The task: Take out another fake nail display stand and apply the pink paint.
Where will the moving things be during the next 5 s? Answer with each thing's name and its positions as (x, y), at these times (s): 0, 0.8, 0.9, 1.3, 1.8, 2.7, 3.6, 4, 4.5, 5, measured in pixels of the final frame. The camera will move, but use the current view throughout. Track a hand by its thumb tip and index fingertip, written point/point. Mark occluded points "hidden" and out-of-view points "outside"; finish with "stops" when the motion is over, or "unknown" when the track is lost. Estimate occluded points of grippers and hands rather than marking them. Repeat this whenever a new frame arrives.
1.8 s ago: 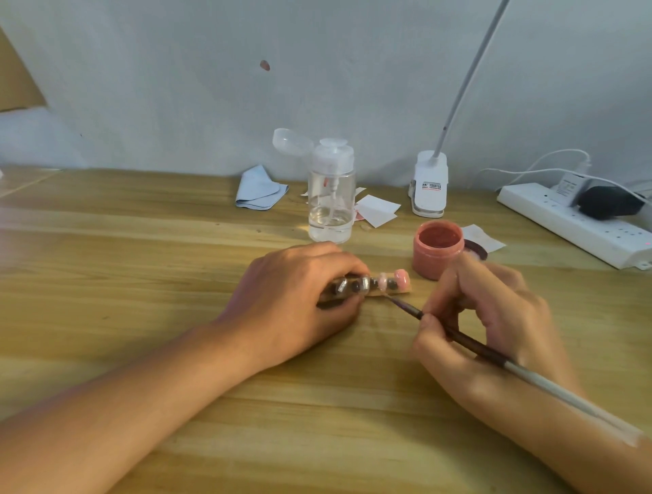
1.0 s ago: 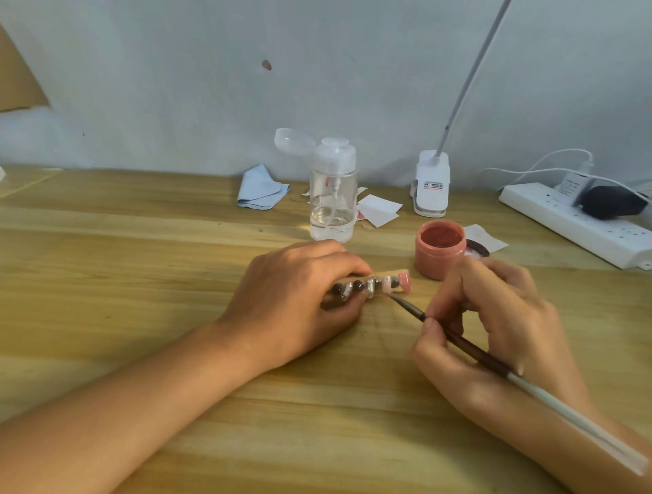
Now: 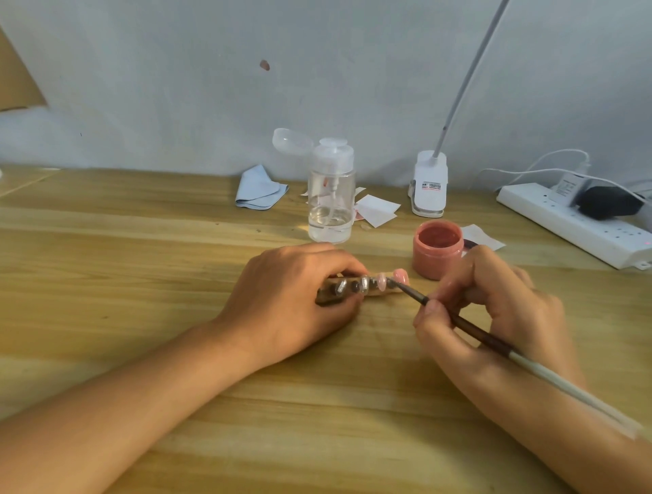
thin nail art brush: (512, 355) (529, 372) (525, 370) (516, 369) (519, 376) (502, 342) (533, 324) (538, 288) (529, 286) (536, 288)
right hand: (427, 314)/(439, 308) (439, 310)/(445, 304) (437, 311)/(444, 305) (427, 318)/(442, 312) (437, 321)/(441, 319) (418, 312)/(430, 300) (458, 270)/(475, 262) (484, 260)/(484, 256) (479, 263)/(479, 262) (484, 255)/(476, 251)

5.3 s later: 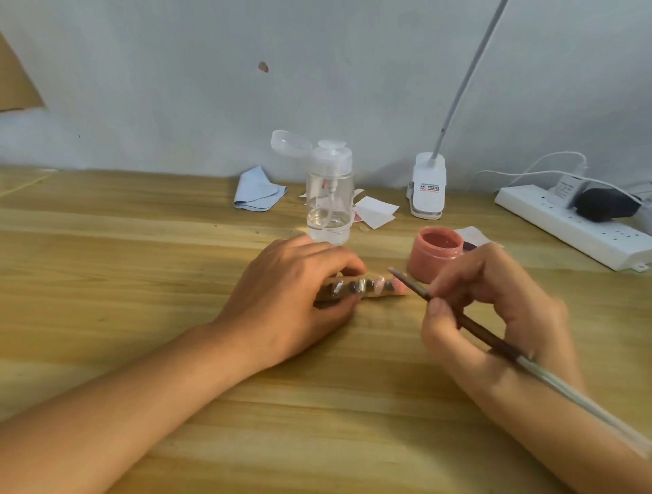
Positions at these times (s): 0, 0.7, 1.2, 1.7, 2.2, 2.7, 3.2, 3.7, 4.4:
thin nail art brush: (520, 359) (494, 354) (498, 353) (501, 350) (489, 357) (498, 360) (513, 358) (538, 284) (547, 286)
right hand: (430, 308)/(435, 298) (416, 318)/(426, 312) (418, 315)/(432, 313) (421, 310)/(435, 310) (412, 324)/(421, 309) (417, 324)/(426, 319) (420, 321)/(432, 321) (484, 248)/(491, 237) (487, 257)/(481, 263)

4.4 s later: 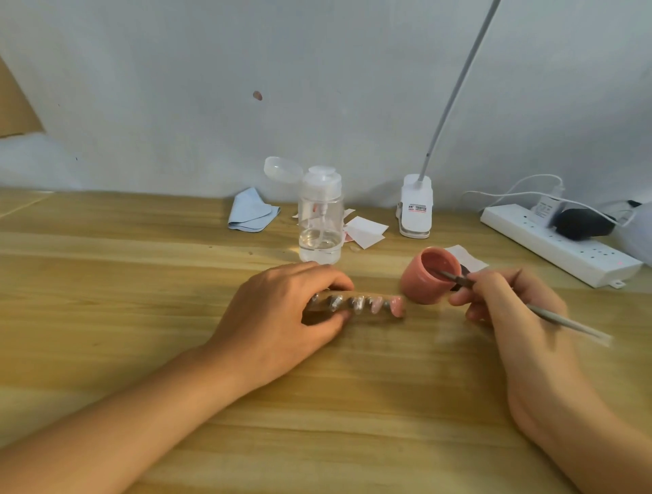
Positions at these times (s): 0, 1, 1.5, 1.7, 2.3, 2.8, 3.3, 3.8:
thin nail art brush: (526, 307) (500, 302) (494, 358) (476, 383) (462, 372) (469, 372) (486, 351) (515, 298)
left hand: (348, 315)/(353, 292) (344, 317)/(356, 298) (348, 317)/(354, 291) (350, 317)/(354, 296) (350, 316)/(354, 297) (351, 316)/(356, 294) (351, 311)/(345, 289) (344, 315)/(337, 300)
right hand: (470, 278)/(464, 284) (457, 278)/(451, 274) (424, 314)/(430, 300) (406, 344)/(412, 329) (401, 343)/(407, 334) (403, 339)/(413, 331) (424, 313)/(439, 297) (481, 279)/(477, 276)

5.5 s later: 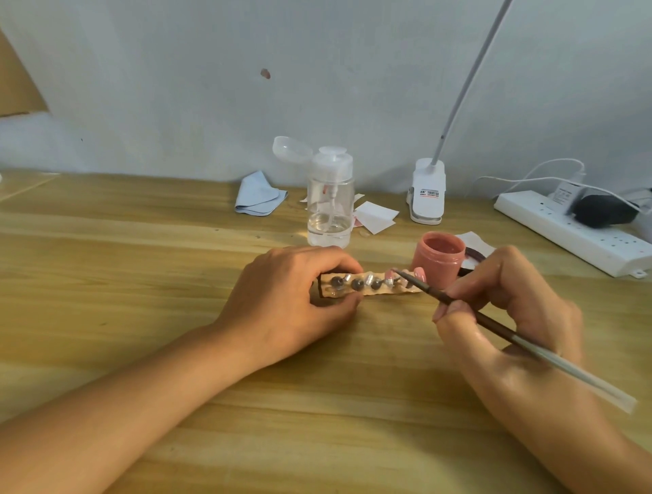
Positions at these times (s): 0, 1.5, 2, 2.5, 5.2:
thin nail art brush: (513, 338) hidden hidden (511, 352) (502, 351)

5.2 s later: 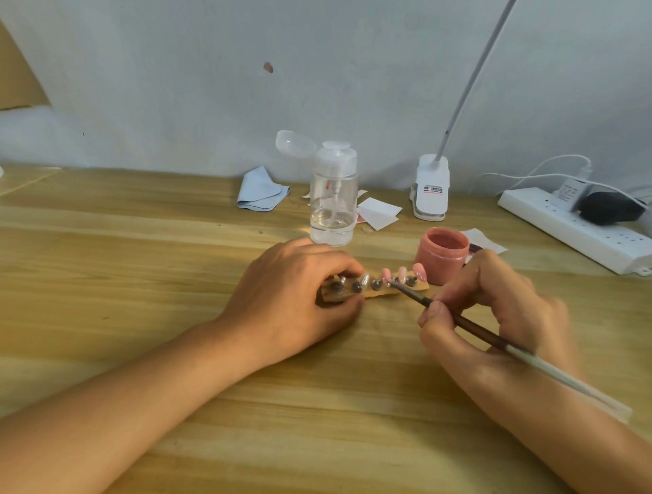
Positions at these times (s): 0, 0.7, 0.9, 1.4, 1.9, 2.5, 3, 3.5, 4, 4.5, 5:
thin nail art brush: (508, 347) (514, 337) (519, 339) (503, 335) (512, 340) (502, 359) (494, 351) (496, 347) (500, 349) (508, 350) (511, 348)
right hand: (418, 296)/(434, 309) (435, 292)/(452, 278) (436, 303)/(452, 304) (425, 306)/(443, 304) (429, 308)/(444, 307) (426, 326)/(431, 303) (424, 321)/(429, 300) (427, 313)/(430, 293) (421, 320)/(430, 308) (427, 313)/(439, 311) (432, 311)/(445, 311)

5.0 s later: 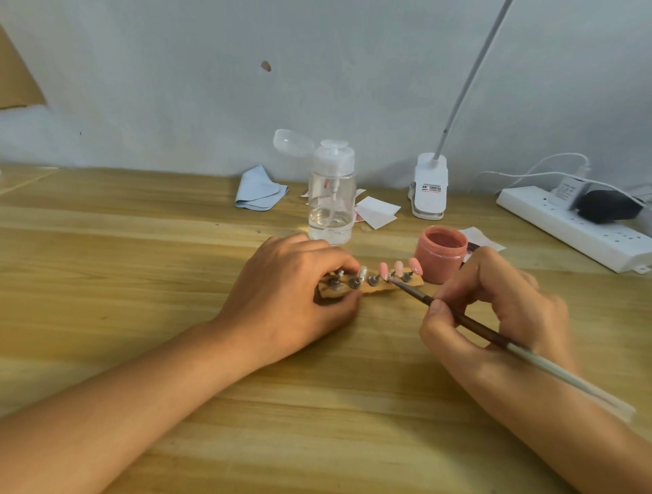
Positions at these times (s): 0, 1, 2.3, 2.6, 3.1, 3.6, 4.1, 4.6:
thin nail art brush: (509, 346) (535, 287) (526, 280) (520, 276) (530, 327) (535, 314) stops
right hand: (430, 310)/(443, 309) (486, 260)/(486, 262) (481, 244)/(481, 249) (479, 237)/(482, 241) (440, 291)/(447, 289) (445, 282)/(450, 289) (443, 288)/(444, 296) (448, 291)/(448, 297)

